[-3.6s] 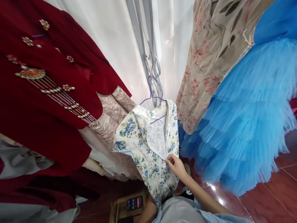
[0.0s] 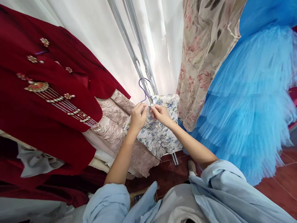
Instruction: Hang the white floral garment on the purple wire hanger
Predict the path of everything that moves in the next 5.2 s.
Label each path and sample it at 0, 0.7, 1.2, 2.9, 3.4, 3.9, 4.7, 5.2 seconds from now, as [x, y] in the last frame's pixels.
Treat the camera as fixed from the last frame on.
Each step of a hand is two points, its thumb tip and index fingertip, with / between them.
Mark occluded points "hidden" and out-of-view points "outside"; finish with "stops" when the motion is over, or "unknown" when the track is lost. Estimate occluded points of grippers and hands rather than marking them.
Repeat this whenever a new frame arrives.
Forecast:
white garment with blue floral print: [157, 128] [157, 126] hidden [169, 156] [174, 140] [174, 139] [166, 135] [160, 126]
purple wire hanger: [148, 100] [148, 100] [148, 100] [148, 100] [148, 100] [148, 100] [146, 105] [147, 106]
left hand: [147, 107]/[149, 109] [123, 108]/[123, 109] unknown
right hand: [150, 107]/[151, 113] [160, 136]/[162, 140] [167, 117]/[173, 107] [186, 138]/[183, 136] [184, 115]/[184, 117] [189, 121]/[190, 123] [171, 110]/[166, 106] [172, 108]/[167, 105]

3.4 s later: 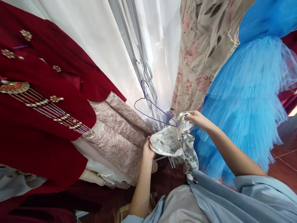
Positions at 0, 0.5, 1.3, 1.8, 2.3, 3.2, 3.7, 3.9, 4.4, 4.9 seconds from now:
white garment with blue floral print: [175, 144] [175, 143] [167, 138] [161, 130] [159, 130] [162, 135] [160, 124] [161, 123] [162, 126] [153, 128]
left hand: [150, 139]/[149, 137] [147, 135]/[147, 130] [132, 118]/[135, 116] [122, 112]/[122, 113] [129, 112]/[125, 105] [134, 113]/[136, 115] [133, 112]/[134, 113] [132, 113]/[133, 113] [140, 118]/[136, 110] [158, 151]/[157, 147]
right hand: [186, 118]/[185, 120] [190, 123]/[190, 126] [173, 113]/[168, 109] [174, 111]/[168, 108] [172, 112]/[170, 109] [179, 98]/[182, 98] [179, 90]/[180, 88] [176, 96]/[177, 95] [162, 124]/[162, 120] [159, 139]/[161, 139]

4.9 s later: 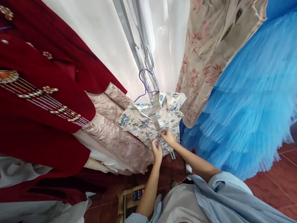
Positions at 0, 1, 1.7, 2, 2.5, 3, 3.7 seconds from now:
white garment with blue floral print: [154, 121] [159, 120] [166, 120] [159, 125] [155, 124] [154, 127] [160, 122]
left hand: [159, 144]/[157, 140] [158, 154]/[156, 151] unknown
right hand: [159, 133]/[161, 133] [157, 127]/[159, 130] [163, 145]/[167, 151] [163, 146]/[166, 149] [157, 133]/[161, 139] [144, 102]/[148, 107] [153, 114]/[156, 118]

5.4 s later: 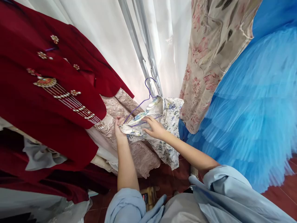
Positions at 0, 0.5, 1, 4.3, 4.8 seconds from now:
purple wire hanger: [148, 108] [147, 110] [158, 99] stops
right hand: [145, 129]/[143, 121] [140, 132]/[139, 126] [157, 133]/[154, 126] [160, 190]/[149, 189] [166, 168]/[163, 171]

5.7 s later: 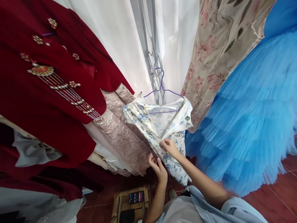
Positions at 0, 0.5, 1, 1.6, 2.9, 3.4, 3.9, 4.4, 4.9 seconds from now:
white garment with blue floral print: [162, 133] [164, 124] [162, 125] [169, 127] [169, 127] [165, 125] [163, 126] [165, 128] [168, 127]
left hand: [159, 158]/[154, 154] [168, 148]/[169, 150] [166, 147]/[165, 151] [175, 154]/[174, 159] [176, 159]/[174, 162] [173, 160]/[171, 164] [172, 161]/[170, 165] [166, 152]/[165, 148] [167, 97]/[165, 102]
right hand: [160, 141]/[163, 146] [165, 133]/[165, 138] [169, 118]/[166, 123] [199, 95]/[203, 99] [145, 126]/[145, 123] [167, 139]/[168, 137] [168, 129]/[169, 127] [164, 96]/[165, 95] [161, 100]/[167, 107]

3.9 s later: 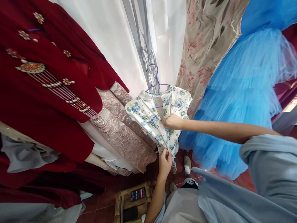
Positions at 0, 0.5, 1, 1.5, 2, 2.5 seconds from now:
white garment with blue floral print: [160, 120] [162, 121] [165, 119] [163, 112] [158, 128] [173, 151]
left hand: [170, 152]/[169, 156] [164, 144]/[163, 140] [162, 91]/[161, 96] [163, 83]/[157, 87] [124, 102]/[130, 110] [173, 139]/[173, 139]
right hand: [165, 122]/[166, 121] [160, 90]/[160, 89] [157, 94]/[162, 100] [166, 131]/[168, 135] [162, 140]/[164, 135] [176, 135]/[174, 138]

